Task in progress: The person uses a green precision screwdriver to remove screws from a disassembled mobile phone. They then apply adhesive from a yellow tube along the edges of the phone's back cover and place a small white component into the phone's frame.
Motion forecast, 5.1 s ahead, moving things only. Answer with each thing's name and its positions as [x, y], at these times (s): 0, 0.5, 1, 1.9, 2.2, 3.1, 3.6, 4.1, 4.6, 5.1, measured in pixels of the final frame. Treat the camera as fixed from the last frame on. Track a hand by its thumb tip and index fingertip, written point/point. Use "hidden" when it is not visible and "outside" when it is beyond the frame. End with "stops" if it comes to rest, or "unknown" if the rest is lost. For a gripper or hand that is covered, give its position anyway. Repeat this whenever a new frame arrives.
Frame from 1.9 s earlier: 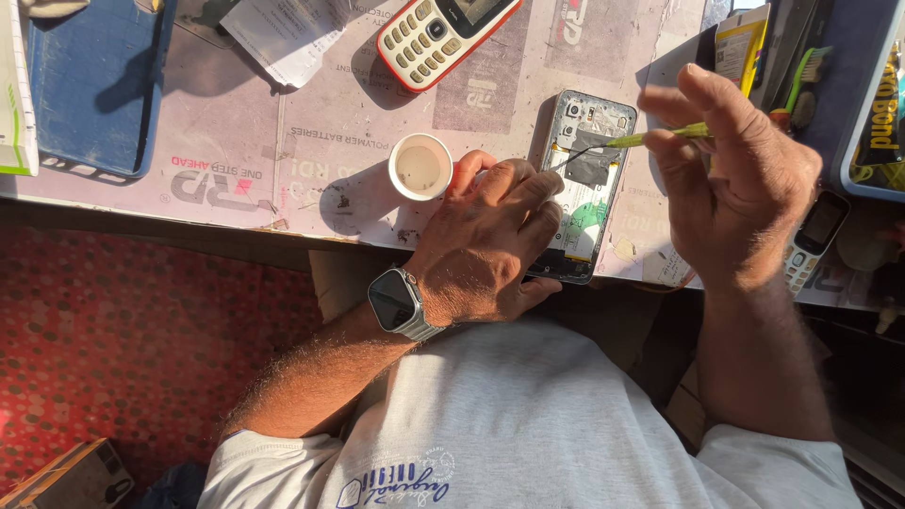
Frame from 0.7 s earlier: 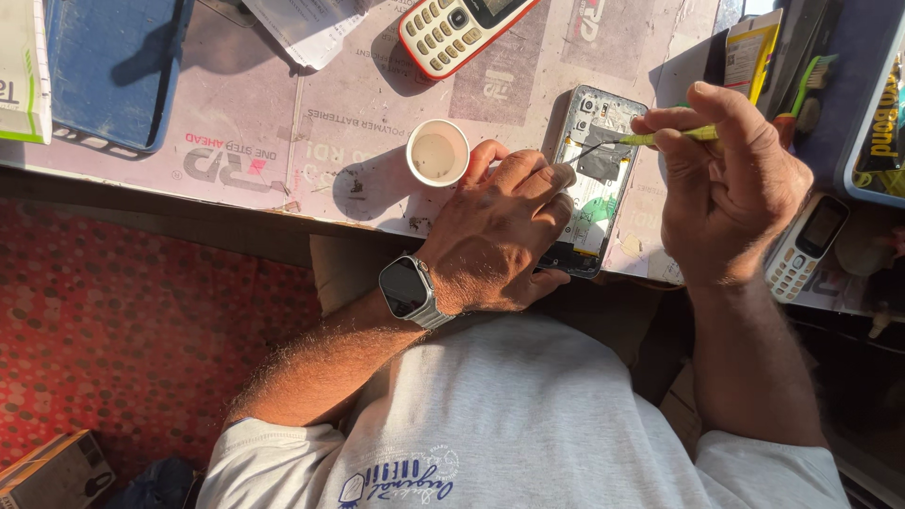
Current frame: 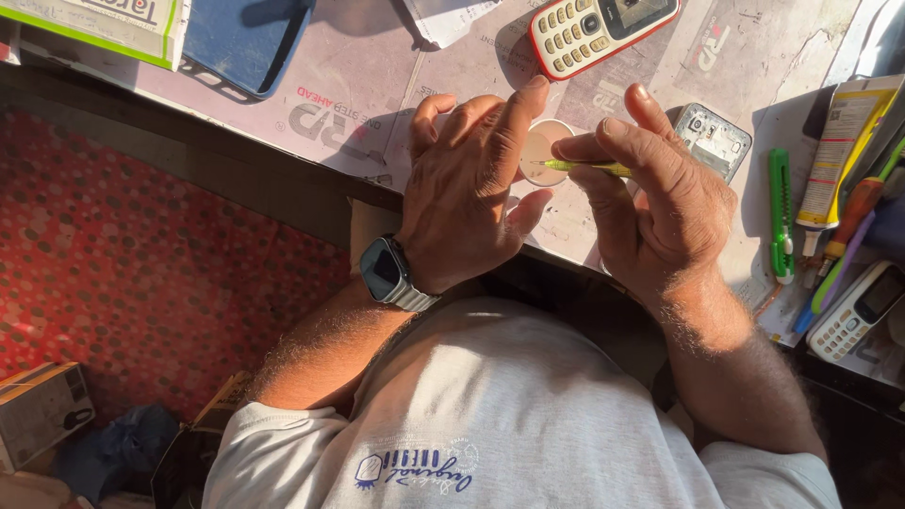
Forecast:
green precision screwdriver: [602, 168] [583, 224] [693, 169] [774, 163] [791, 178] [829, 235] [853, 230] [893, 174] [874, 162] [857, 249]
small white paper cup: [546, 153] [520, 214] [556, 118] stops
left hand: [555, 182]/[538, 74] [516, 218]/[501, 162] [575, 185]/[547, 153] [645, 173]/[612, 178] [663, 178]/[634, 183] [682, 209]/[684, 206] [700, 200]/[687, 197] [599, 280]/[630, 209] [604, 281]/[626, 217] [632, 258]/[650, 192]
right hand: [577, 152]/[605, 112] [580, 218]/[610, 184] [693, 167]/[771, 127] [759, 168]/[867, 115] [778, 178]/[879, 137] [813, 241]/outside [830, 232]/outside [867, 173]/outside [851, 160]/outside [824, 243]/outside

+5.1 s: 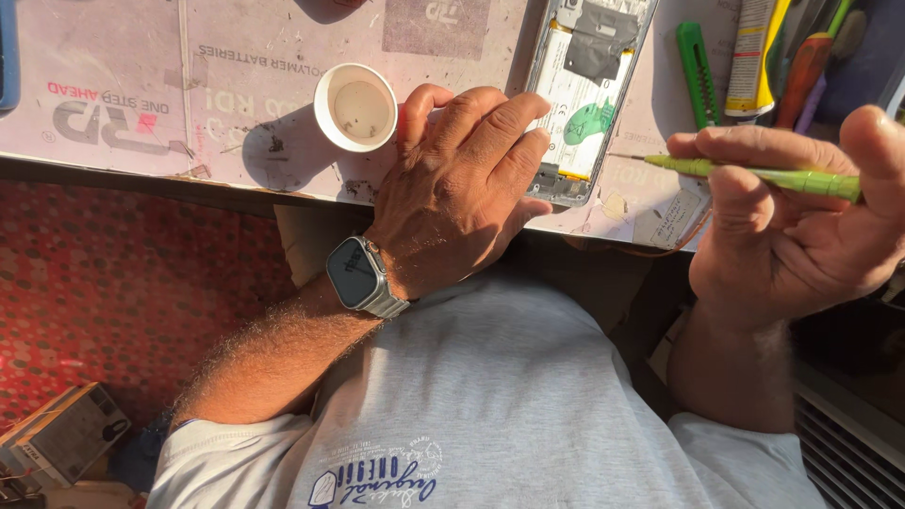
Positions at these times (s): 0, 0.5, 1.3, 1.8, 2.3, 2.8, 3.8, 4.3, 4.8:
green precision screwdriver: [749, 174] [669, 199] [647, 176] [633, 164] [614, 157] [610, 135] [597, 141] [586, 145] [662, 102]
left hand: [541, 213]/[539, 138] [546, 197]/[543, 127] [537, 194]/[540, 116] [541, 189]/[539, 118] [554, 183]/[544, 112] [541, 178]/[537, 114] [537, 181]/[535, 115] [540, 180]/[538, 121] [542, 197]/[534, 138]
right hand: [719, 170]/[857, 105] [648, 203]/[729, 152] [632, 178]/[710, 132] [619, 160]/[685, 110] [598, 159]/[664, 92] [608, 143]/[632, 82] [591, 138]/[609, 82] [572, 134]/[591, 82] [621, 118]/[676, 31]

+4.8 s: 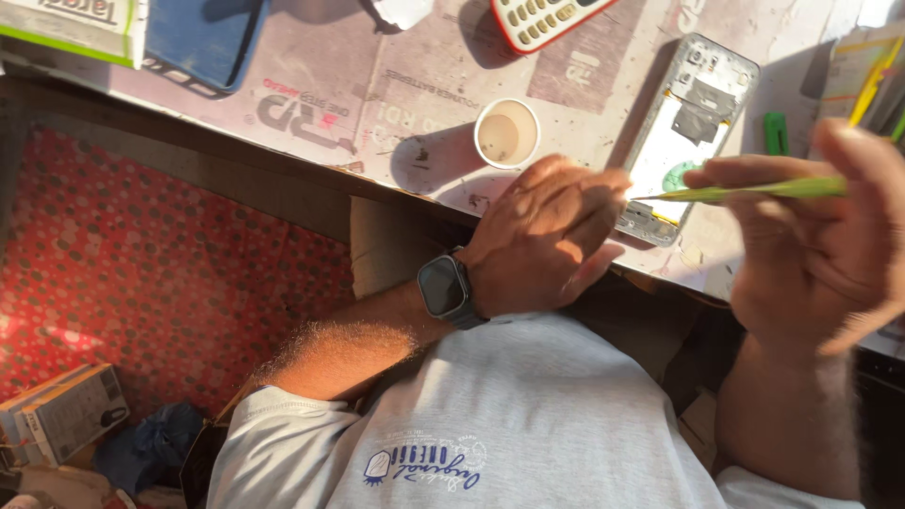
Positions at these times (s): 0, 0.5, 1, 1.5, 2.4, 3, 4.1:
green precision screwdriver: [749, 191] [602, 161] [576, 167] [737, 162] [769, 169] [811, 205] [733, 236]
small white paper cup: [506, 134] [534, 159] [529, 157] [510, 128] stops
left hand: [616, 252]/[620, 203] [536, 177]/[510, 76] [519, 176]/[501, 94] [557, 190]/[557, 152] [679, 191]/[696, 169] [660, 183]/[675, 169] [591, 243]/[585, 207]
right hand: [712, 198]/[766, 145] [599, 158]/[632, 98] [569, 167]/[593, 114] [742, 161]/[866, 96] [811, 168]/[852, 128] [831, 212]/outside [727, 244]/[809, 206]

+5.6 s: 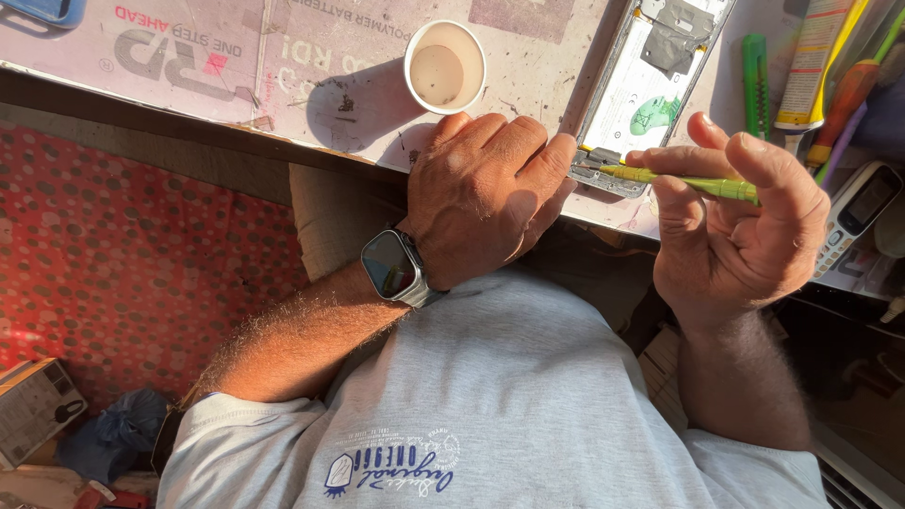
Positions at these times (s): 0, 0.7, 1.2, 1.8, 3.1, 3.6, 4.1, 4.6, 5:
green precision screwdriver: [679, 181] [643, 189] [651, 177] [631, 195] [632, 175] [630, 178] [720, 134] [525, 89] [519, 109]
small white paper cup: [444, 68] [444, 68] [444, 68] [444, 68] [444, 68] [444, 68] [444, 68] [446, 68] [458, 86]
left hand: [568, 180]/[564, 141] [572, 188]/[587, 132] [570, 188]/[580, 128] [572, 191]/[581, 131] [570, 187]/[579, 129] [572, 191]/[580, 134] [576, 199]/[582, 136] [466, 106]/outside [459, 110]/[416, 14]
right hand: [666, 182]/[740, 140] [633, 185]/[687, 140] [618, 196]/[659, 164] [607, 203]/[650, 154] [619, 168]/[664, 127] [613, 183]/[643, 139] [695, 133]/[738, 101] [522, 95]/[554, 16] [514, 114]/[536, 46]

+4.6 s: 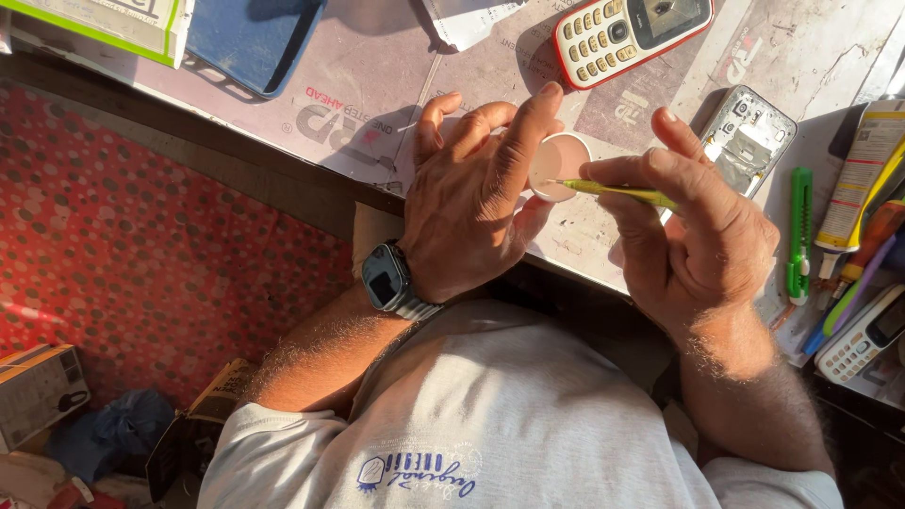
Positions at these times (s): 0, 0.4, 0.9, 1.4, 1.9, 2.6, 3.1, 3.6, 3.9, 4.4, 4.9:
green precision screwdriver: [622, 192] [616, 209] [672, 195] [792, 260] [834, 325] [808, 322] [786, 314] [764, 309] [759, 316] [750, 312] [742, 310]
small white paper cup: [559, 167] [568, 184] [558, 165] stops
left hand: [552, 189]/[543, 90] [547, 192]/[549, 128] [551, 201]/[548, 120] [639, 245]/[631, 230] [660, 275]/[672, 276] [656, 280]/[672, 276] [647, 275]/[660, 241] [622, 278]/[646, 235] stops
right hand: [614, 195]/[661, 145] [605, 208]/[646, 167] [664, 193]/[743, 162] [786, 260]/outside [822, 322]/outside [795, 317]/outside [775, 318]/[879, 302] [747, 310]/[820, 287] [746, 316]/[816, 295] [734, 309]/[799, 283] [714, 306]/[794, 273]

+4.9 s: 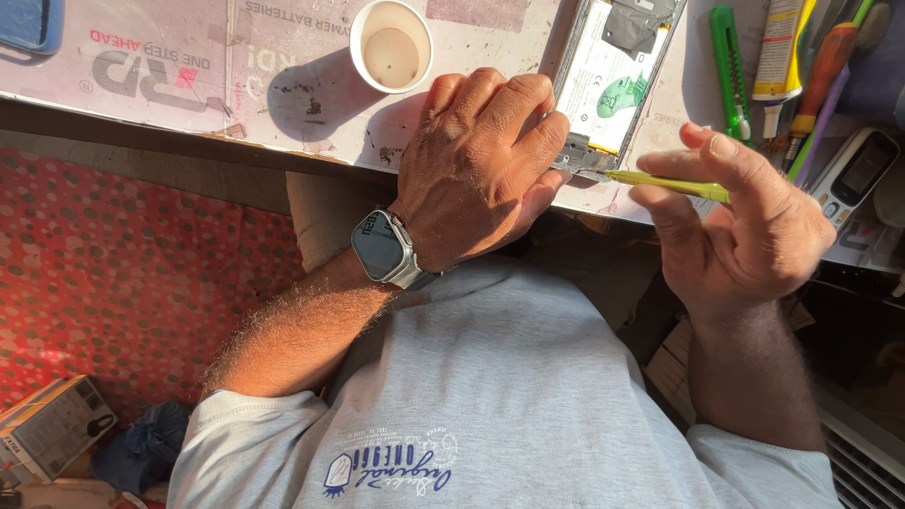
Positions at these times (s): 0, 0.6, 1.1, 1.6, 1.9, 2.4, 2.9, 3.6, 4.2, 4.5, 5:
green precision screwdriver: [667, 184] [655, 189] [658, 184] [645, 191] [654, 181] [645, 188] [739, 105] [502, 64] [554, 52] [644, 98] [574, 37]
small white paper cup: [392, 47] [392, 47] [392, 47] [392, 47] [392, 47] [392, 47] [392, 47] [432, 66] [406, 28] [406, 28] [409, 40]
left hand: [552, 182]/[559, 123] [558, 172]/[556, 126] [551, 177]/[553, 128] [556, 174]/[552, 130] [553, 182]/[555, 130] [555, 176]/[555, 129] [550, 189]/[544, 156] [453, 92]/outside [473, 123]/[434, 19] [503, 107]/[490, 47] [439, 75]/outside
right hand: [641, 188]/[712, 122] [631, 192]/[679, 148] [637, 195]/[675, 154] [633, 197]/[679, 145] [646, 183]/[676, 131] [632, 185]/[663, 139] [682, 113]/[755, 32] [477, 69]/outside [547, 45]/outside [633, 85]/outside [568, 41]/outside

